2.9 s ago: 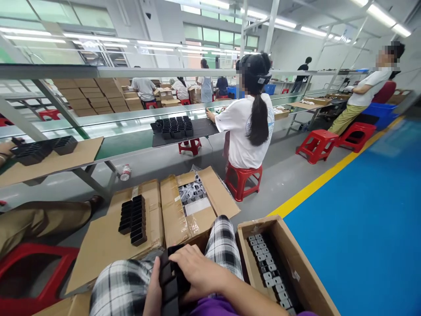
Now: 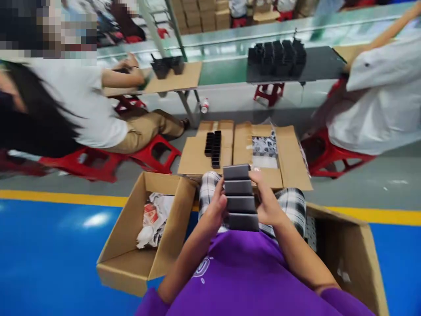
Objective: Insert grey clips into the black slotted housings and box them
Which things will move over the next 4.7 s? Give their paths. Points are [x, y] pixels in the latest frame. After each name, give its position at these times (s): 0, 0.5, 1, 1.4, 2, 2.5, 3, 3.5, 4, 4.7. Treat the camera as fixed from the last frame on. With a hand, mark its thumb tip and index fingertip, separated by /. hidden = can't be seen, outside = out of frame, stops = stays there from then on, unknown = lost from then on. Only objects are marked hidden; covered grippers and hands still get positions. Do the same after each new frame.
stack of black housings: [239, 197] [235, 196] [238, 197] [241, 201] [242, 203] [244, 206] [238, 200] [232, 200] [233, 195] [234, 195]
left hand: [224, 191]/[231, 175] [224, 184]/[228, 178] [222, 184]/[226, 176] [228, 186]/[223, 168] [238, 190]/[223, 166] [239, 201]/[221, 169] [227, 187]/[224, 169] [219, 176]/[227, 172] [221, 178]/[233, 180] [220, 177]/[232, 181]
right hand: [237, 207]/[242, 176] [233, 211]/[242, 176] [233, 212]/[245, 177] [237, 223]/[250, 177] [235, 225]/[251, 184] [238, 229]/[257, 186] [232, 223]/[263, 171] [231, 207]/[245, 170] [233, 203]/[246, 165] [233, 214]/[237, 166]

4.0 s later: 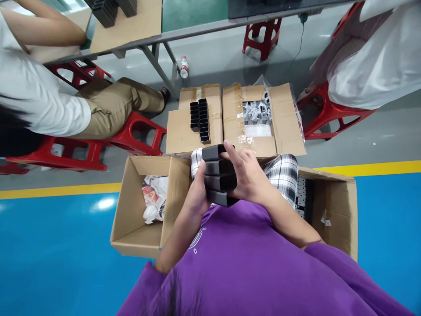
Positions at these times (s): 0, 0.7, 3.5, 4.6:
stack of black housings: [219, 176] [220, 175] [212, 173] [193, 141]
left hand: [204, 158]/[219, 157] [204, 156]/[219, 159] [199, 159]/[217, 158] [202, 178]/[204, 174]
right hand: [220, 183]/[228, 140] [220, 196]/[219, 142] [217, 192]/[208, 160] [193, 146]/[191, 138]

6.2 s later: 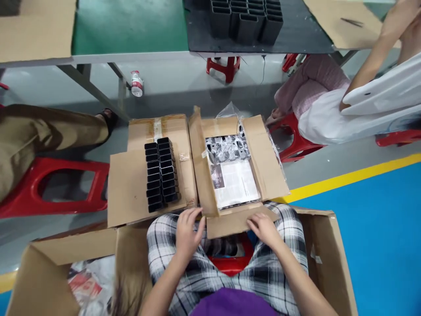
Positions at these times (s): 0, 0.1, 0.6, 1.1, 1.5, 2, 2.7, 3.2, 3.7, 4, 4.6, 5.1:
cardboard box of wrapped housings: [232, 171] [235, 171] [228, 167] [225, 168] [222, 165] stops
single black housing: hidden hidden [220, 159] [216, 162] [211, 179] [217, 184] [221, 176] [212, 166] [211, 162] stops
single black housing: hidden hidden hidden hidden hidden hidden hidden hidden [228, 160] [217, 169] [221, 191] [225, 158]
bunch of clear plastic sleeves: hidden hidden hidden hidden [210, 179] [214, 182] [208, 194] [209, 192] [209, 192] [208, 194] [213, 191] [211, 192]
left hand: [205, 221]/[206, 213] [231, 205]/[236, 200] [219, 202]/[221, 200] [207, 210]/[209, 203] [206, 179]/[209, 179] [210, 181]/[212, 181] [209, 180]/[205, 189] [213, 186]/[209, 191] [214, 185]/[210, 190] [206, 178]/[209, 181] [209, 178]/[209, 187] [212, 181]/[206, 189]
right hand: [248, 220]/[247, 222] [248, 226]/[245, 227] [223, 172]/[221, 163] [211, 169]/[214, 168] [217, 177]/[217, 185] [223, 180]/[218, 183] [220, 176]/[224, 172] [211, 168]/[215, 162] [225, 163]/[226, 161] [221, 167]/[222, 172] [226, 185]/[222, 189] [224, 159]/[226, 159]

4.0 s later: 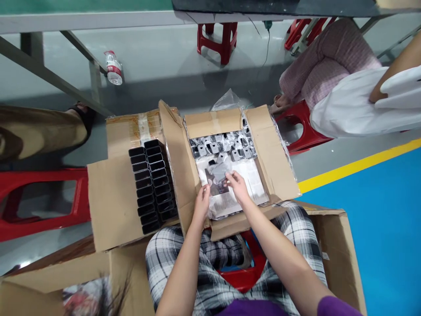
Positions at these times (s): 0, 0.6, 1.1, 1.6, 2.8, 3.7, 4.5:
single black housing: [221, 174] [227, 199] [228, 158] stops
single black housing: hidden hidden hidden hidden hidden [223, 187] [256, 154]
bunch of clear plastic sleeves: [212, 204] [218, 202] [216, 202] [217, 203] [217, 199] hidden [218, 196]
left hand: [209, 186]/[212, 187] [213, 187]/[213, 196] [217, 189]/[209, 198] [219, 190]/[214, 190] [218, 188]/[206, 195] unknown
right hand: [226, 173]/[226, 177] [232, 191]/[227, 195] [227, 160]/[229, 159] [244, 162]/[243, 163] [240, 159]/[240, 156] [222, 193]/[225, 192] [256, 158]/[254, 156]

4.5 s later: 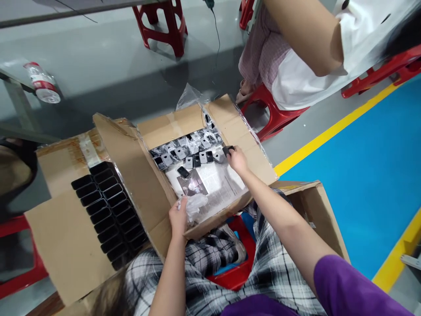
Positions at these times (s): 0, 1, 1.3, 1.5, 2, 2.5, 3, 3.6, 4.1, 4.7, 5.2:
single black housing: hidden [207, 207] outside outside hidden hidden outside outside outside outside outside
bunch of clear plastic sleeves: [195, 206] [190, 225] outside outside outside outside outside outside outside outside outside
left hand: [186, 197]/[187, 202] [176, 212]/[179, 200] outside/[178, 268] outside unknown
right hand: [227, 156]/[225, 154] [218, 225]/[218, 225] outside outside unknown

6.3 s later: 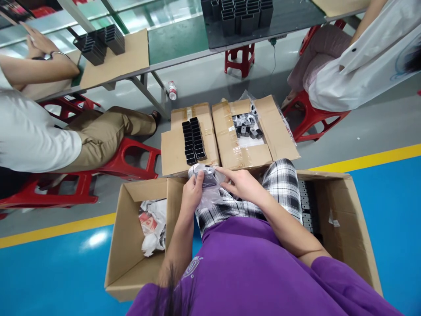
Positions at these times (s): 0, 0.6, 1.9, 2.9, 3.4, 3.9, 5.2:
single black housing: [210, 179] [215, 179] [207, 171] [230, 174] [252, 154] [253, 134] [250, 139]
bunch of clear plastic sleeves: [210, 196] [212, 196] [198, 174] [225, 182] hidden hidden [200, 165]
left hand: [202, 171]/[205, 182] [207, 172]/[211, 178] [190, 172]/[204, 172] [220, 163]/[221, 169] unknown
right hand: [221, 184]/[213, 169] [221, 188]/[214, 171] [210, 197]/[198, 186] [233, 167]/[231, 165] [256, 147]/[252, 152] [252, 138]/[254, 134] [232, 137]/[232, 130]

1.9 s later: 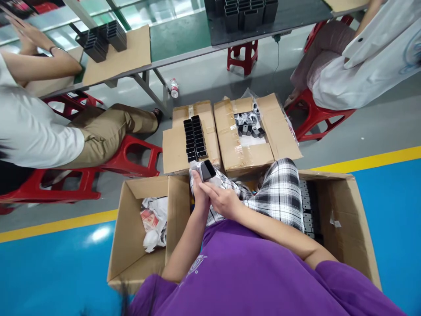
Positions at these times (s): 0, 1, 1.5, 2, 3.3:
single black housing: [208, 170] [231, 173] [254, 153] [255, 133] [252, 138]
bunch of clear plastic sleeves: [199, 173] [226, 181] hidden hidden [201, 163]
left hand: [192, 170]/[205, 171] [221, 162]/[222, 168] unknown
right hand: [211, 196]/[199, 185] [234, 166]/[232, 164] [257, 146]/[253, 151] [254, 137]/[256, 133] [233, 136]/[234, 128]

